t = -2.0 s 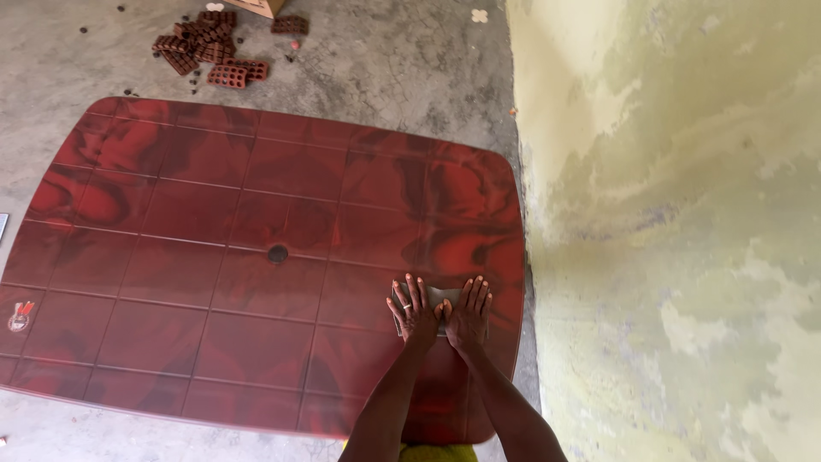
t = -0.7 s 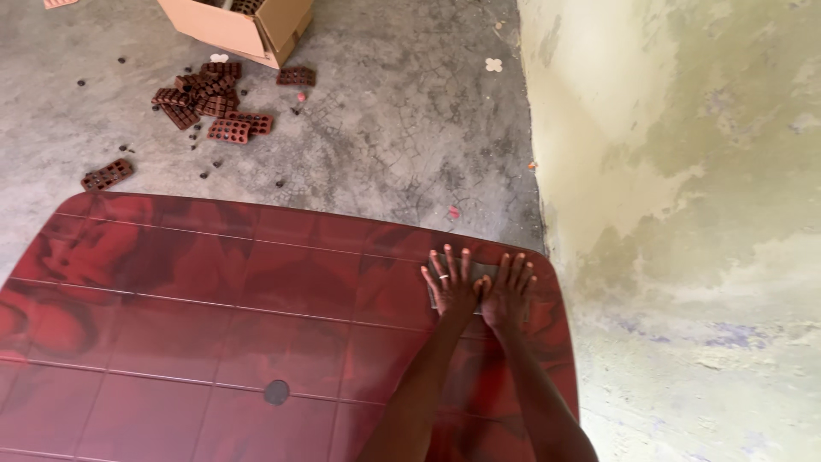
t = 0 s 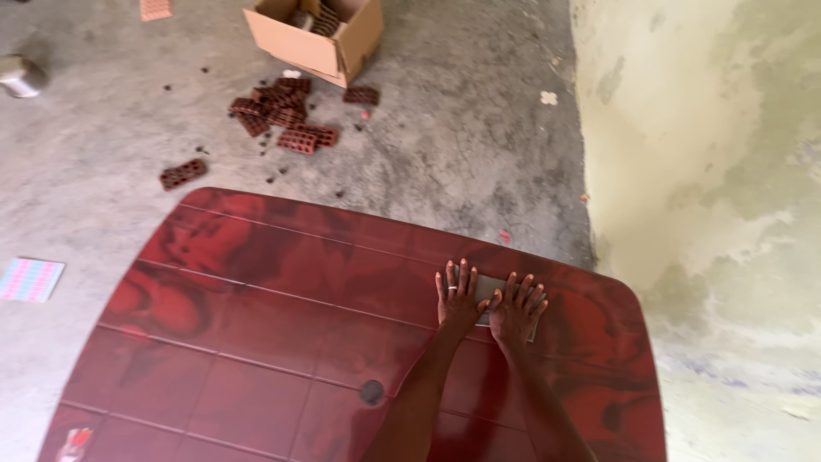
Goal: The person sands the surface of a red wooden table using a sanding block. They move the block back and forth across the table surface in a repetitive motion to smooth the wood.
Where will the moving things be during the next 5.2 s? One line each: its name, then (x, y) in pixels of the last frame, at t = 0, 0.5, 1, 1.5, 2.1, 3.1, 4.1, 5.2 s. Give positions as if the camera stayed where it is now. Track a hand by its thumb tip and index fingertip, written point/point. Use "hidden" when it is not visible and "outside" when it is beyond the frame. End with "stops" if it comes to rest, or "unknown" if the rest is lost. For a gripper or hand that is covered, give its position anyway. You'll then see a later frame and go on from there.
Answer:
gray sanding sheet: (493, 304) (454, 322) (437, 350) (386, 440) outside (345, 360) (342, 269) (212, 337)
left hand: (489, 301)/(473, 266) (451, 317)/(432, 281) (437, 349)/(421, 310) (388, 456)/(369, 405) outside/(297, 437) (345, 364)/(334, 325) (341, 266)/(325, 233) (214, 336)/(193, 298)
right hand: (497, 288)/(516, 269) (455, 308)/(475, 287) (440, 348)/(462, 325) (388, 427)/(415, 399) outside/(354, 436) (343, 352)/(379, 338) (342, 263)/(362, 246) (209, 333)/(230, 305)

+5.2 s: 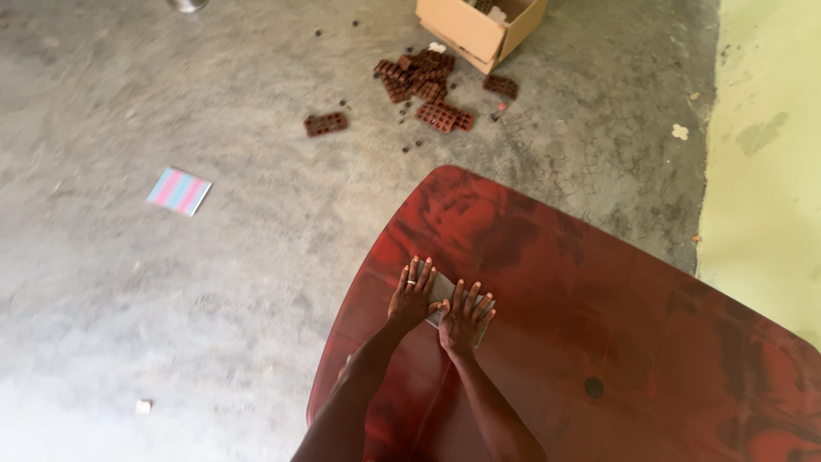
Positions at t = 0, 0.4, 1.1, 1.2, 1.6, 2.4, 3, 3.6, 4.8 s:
gray sanding sheet: (444, 303) (416, 392) outside outside (454, 415) (464, 384) (549, 445) (502, 411) (502, 380)
left hand: (443, 303)/(433, 265) (419, 399)/(405, 354) outside outside (450, 442)/(458, 401) (443, 414)/(455, 362) outside/(564, 428) (497, 427)/(491, 386) (501, 402)/(482, 350)
right hand: (444, 299)/(463, 280) (417, 396)/(437, 367) outside outside (443, 439)/(456, 402) (449, 405)/(476, 377) outside/(603, 445) (506, 441)/(517, 400) (501, 417)/(509, 375)

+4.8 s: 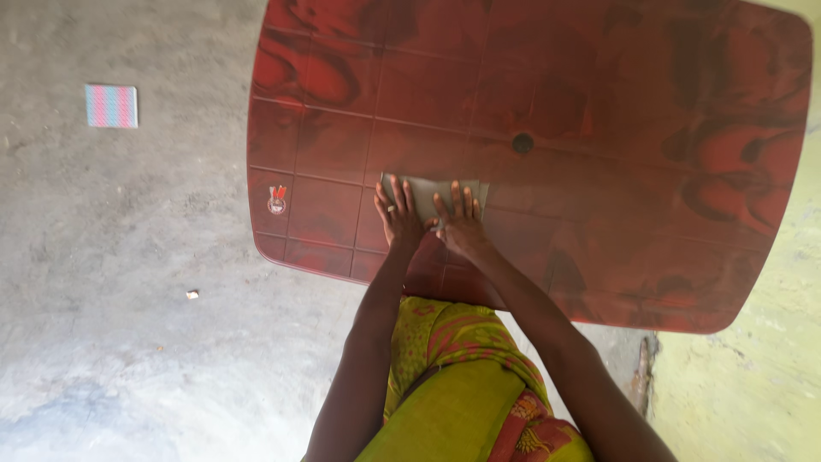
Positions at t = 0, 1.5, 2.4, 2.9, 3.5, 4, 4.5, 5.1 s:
gray sanding sheet: (432, 201) (448, 31) (504, 129) (496, 201) (484, 246) (560, 241) (554, 238) (574, 245)
left hand: (438, 221)/(406, 182) (459, 52)/(439, 11) (500, 150)/(494, 117) (491, 223)/(486, 188) (478, 269)/(473, 232) (584, 307)/(575, 299) (596, 276)/(590, 265) (585, 229)/(572, 206)
right hand: (437, 234)/(437, 195) (457, 44)/(456, 18) (507, 146)/(510, 117) (498, 224)/(501, 195) (483, 269)/(488, 240) (549, 255)/(570, 226) (547, 258)/(562, 229) (578, 247)/(587, 219)

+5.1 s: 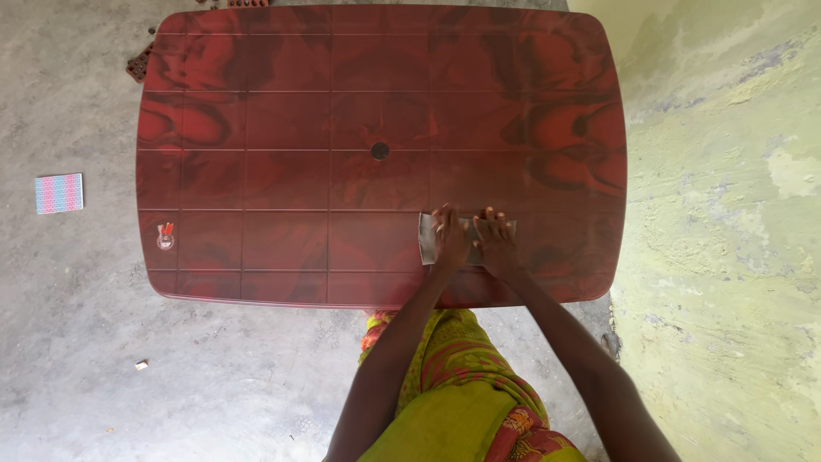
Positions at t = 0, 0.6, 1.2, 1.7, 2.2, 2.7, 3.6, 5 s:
gray sanding sheet: (467, 240) (467, 252) (471, 240) (472, 228) (470, 205) (462, 152) (483, 95) (529, 236)
left hand: (471, 222)/(457, 202) (466, 261)/(444, 232) (475, 250)/(449, 218) (475, 239)/(452, 208) (475, 216)/(450, 186) (466, 161)/(439, 131) (488, 106)/(475, 72) (528, 249)/(523, 216)
right hand: (472, 242)/(474, 213) (469, 261)/(486, 235) (479, 248)/(493, 220) (476, 229)/(498, 206) (471, 198)/(498, 175) (461, 145)/(485, 120) (487, 89)/(506, 65) (533, 232)/(554, 210)

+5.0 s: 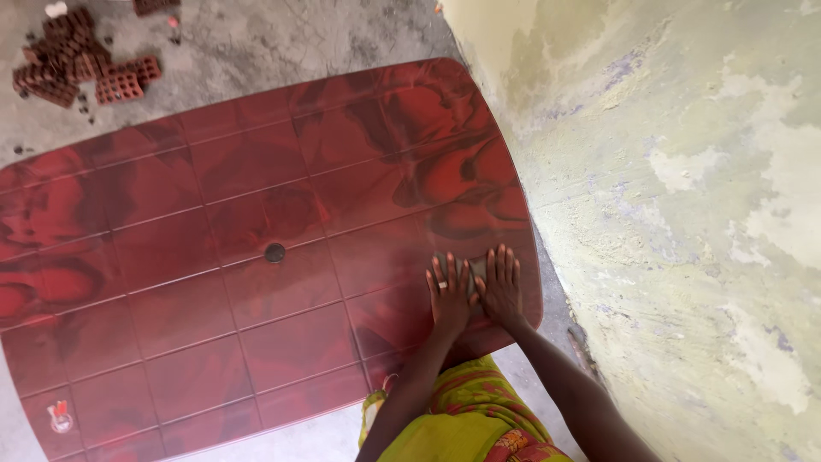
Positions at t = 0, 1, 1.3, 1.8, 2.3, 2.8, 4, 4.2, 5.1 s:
gray sanding sheet: (475, 282) (391, 315) (430, 296) (479, 291) (453, 294) (364, 331) (450, 286) (450, 287) (432, 285)
left hand: (477, 294)/(466, 262) (408, 325)/(377, 294) (446, 307)/(420, 275) (496, 306)/(471, 270) (462, 315)/(443, 277) (371, 351)/(348, 314) (459, 305)/(442, 269) (455, 296)/(434, 265) (437, 302)/(410, 268)
right hand: (477, 278)/(494, 252) (399, 323)/(398, 287) (436, 301)/(437, 265) (488, 305)/(480, 272) (454, 311)/(451, 277) (364, 352)/(362, 312) (468, 296)/(467, 261) (470, 290)/(471, 264) (441, 293)/(433, 268)

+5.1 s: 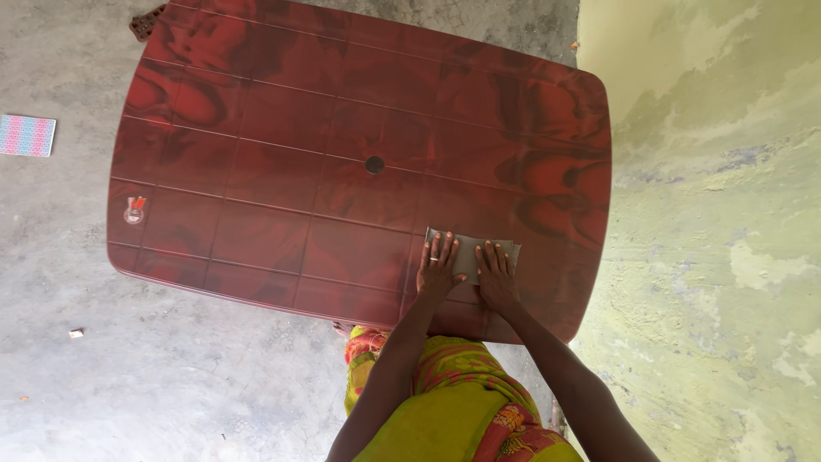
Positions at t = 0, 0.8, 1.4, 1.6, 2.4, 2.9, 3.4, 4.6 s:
gray sanding sheet: (471, 259) (337, 259) (328, 246) (304, 244) (232, 234) (235, 201) (256, 147) (319, 139)
left hand: (469, 276)/(456, 237) (332, 275)/(322, 246) (330, 269)/(312, 237) (303, 265)/(283, 233) (230, 233)/(213, 207) (240, 201)/(227, 173) (257, 147)/(242, 119) (319, 139)/(307, 114)
right hand: (477, 269)/(478, 244) (339, 278)/(334, 252) (332, 272)/(325, 245) (308, 269)/(298, 241) (226, 242)/(228, 217) (231, 201)/(240, 182) (258, 149)/(262, 128) (320, 138)/(325, 117)

